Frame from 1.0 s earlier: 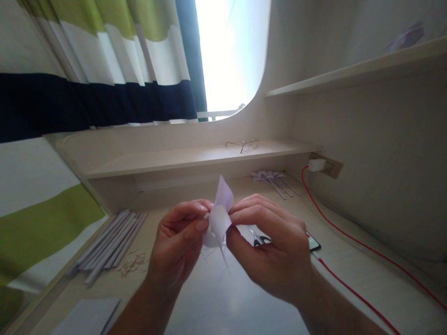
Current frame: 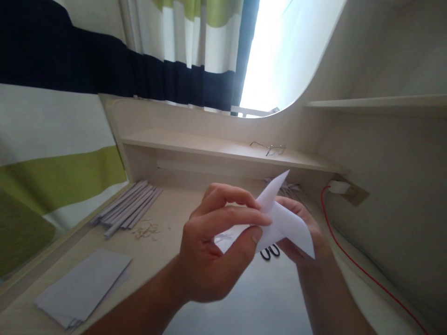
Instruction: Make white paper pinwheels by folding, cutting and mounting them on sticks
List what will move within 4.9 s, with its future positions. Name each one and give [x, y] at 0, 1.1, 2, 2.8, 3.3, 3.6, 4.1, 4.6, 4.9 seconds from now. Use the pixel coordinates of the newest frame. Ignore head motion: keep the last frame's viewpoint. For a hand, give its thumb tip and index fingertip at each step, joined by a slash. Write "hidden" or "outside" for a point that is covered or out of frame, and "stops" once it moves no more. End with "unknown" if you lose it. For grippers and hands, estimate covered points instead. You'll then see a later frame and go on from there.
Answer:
white paper pinwheel head: [274, 220] [274, 216] [270, 220] [268, 221] [269, 215] [271, 212] [266, 216] [270, 219] [260, 217]
left hand: [257, 231]/[275, 221] [258, 224]/[264, 215] [259, 232]/[269, 218] [253, 224]/[263, 222] [251, 221]/[264, 214] [246, 215]/[262, 209] [253, 213]/[261, 212] [254, 213]/[261, 207] [250, 207]/[254, 203]
right hand: [280, 224]/[264, 211] [284, 226]/[268, 216] [271, 227]/[259, 216] [264, 222]/[262, 217] [264, 225]/[272, 216] [260, 225]/[269, 212] [261, 225]/[267, 215] [269, 220]/[277, 216] [268, 216]/[273, 211]

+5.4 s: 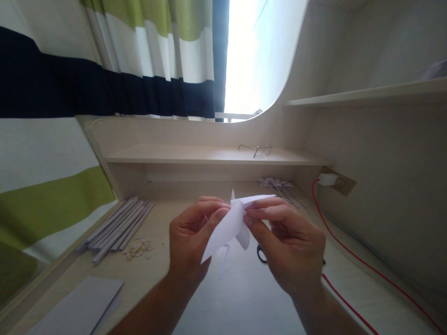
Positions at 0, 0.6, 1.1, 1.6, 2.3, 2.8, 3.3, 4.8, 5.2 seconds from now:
white paper pinwheel head: [233, 221] [231, 221] [239, 220] [235, 210] [233, 218] [233, 218] [232, 213] [217, 250] [221, 248]
left hand: [227, 212]/[227, 207] [226, 211]/[226, 209] [232, 216]/[232, 213] [233, 219]/[235, 206] [230, 220]/[237, 215] [233, 224]/[234, 224] [235, 217]/[233, 220] [197, 244]/[195, 246] [171, 223]/[169, 225]
right hand: [247, 219]/[249, 217] [242, 219]/[242, 214] [238, 219]/[242, 217] [247, 211]/[247, 208] [242, 214]/[240, 202] [243, 210]/[246, 193] [240, 213]/[239, 216] [224, 250]/[222, 252] [228, 249]/[225, 249]

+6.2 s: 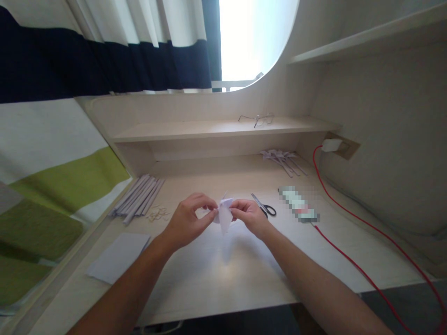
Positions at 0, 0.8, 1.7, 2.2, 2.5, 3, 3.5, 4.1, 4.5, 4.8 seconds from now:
left hand: [216, 211]/[218, 212] [216, 213]/[216, 212] [220, 210]/[221, 204] [220, 212]/[220, 206] [220, 212]/[219, 209] [219, 212]/[221, 212] [220, 213]/[222, 213] [222, 214]/[224, 215] [182, 191]/[183, 190] [156, 192]/[151, 188]

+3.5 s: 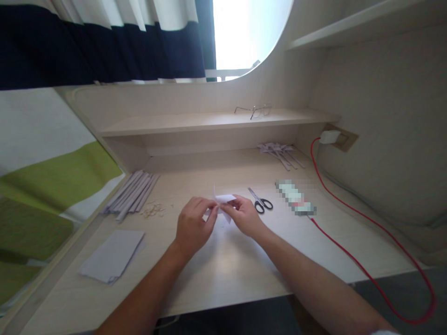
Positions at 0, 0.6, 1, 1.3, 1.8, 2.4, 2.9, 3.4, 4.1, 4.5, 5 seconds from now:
white paper pinwheel head: [221, 204] [221, 204] [221, 205] [220, 205] [221, 204] [229, 194] [238, 186] [237, 188] [233, 192] [228, 190] [213, 185]
rolled white paper stick: hidden hidden hidden hidden hidden [180, 183] [211, 204] [214, 209] [215, 212] [211, 212] [218, 228]
left hand: [215, 208]/[217, 209] [217, 209]/[219, 210] [176, 186]/[178, 185] [150, 188]/[145, 184] unknown
right hand: [220, 205]/[220, 207] [222, 207]/[222, 205] [223, 206]/[222, 205] [223, 206]/[222, 205] [223, 205]/[223, 205] [230, 195]/[230, 192] [237, 189]/[239, 191] [235, 192]/[237, 191] [233, 196]/[234, 194] [230, 205]/[232, 189] [229, 199]/[228, 193]

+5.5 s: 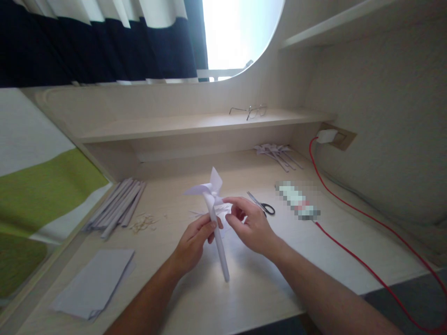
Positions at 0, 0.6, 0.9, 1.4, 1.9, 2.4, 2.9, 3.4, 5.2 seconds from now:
white paper pinwheel head: [212, 193] [221, 196] [225, 198] [229, 200] [232, 208] [217, 196] [170, 188] [170, 190] [285, 145]
rolled white paper stick: [219, 242] [220, 244] [220, 246] [218, 244] [218, 244] [219, 245] [200, 215] [201, 212] [297, 155]
left hand: [216, 222]/[220, 230] [225, 224]/[225, 234] [225, 230]/[227, 238] [224, 236]/[223, 246] [223, 238]/[219, 249] [220, 227]/[224, 235] [193, 205]/[201, 207] [205, 210]/[204, 223] [219, 228]/[218, 231]
right hand: [232, 216]/[221, 205] [234, 220]/[222, 219] [238, 204]/[237, 198] [240, 210]/[239, 218] [238, 208]/[241, 225] [236, 202]/[235, 212] [213, 231]/[220, 242] [216, 224]/[217, 233] [296, 159]/[300, 158]

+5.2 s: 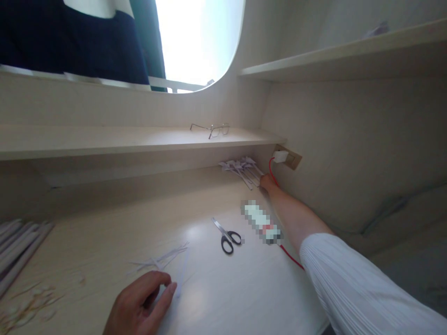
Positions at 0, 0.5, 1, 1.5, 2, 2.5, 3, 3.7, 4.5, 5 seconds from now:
white paper square: hidden hidden hidden hidden hidden hidden outside hidden [175, 283] [174, 284]
left hand: [173, 286]/[171, 289] [172, 290]/[170, 291] [169, 280]/[169, 283] [156, 266]/[157, 270] outside outside outside unknown

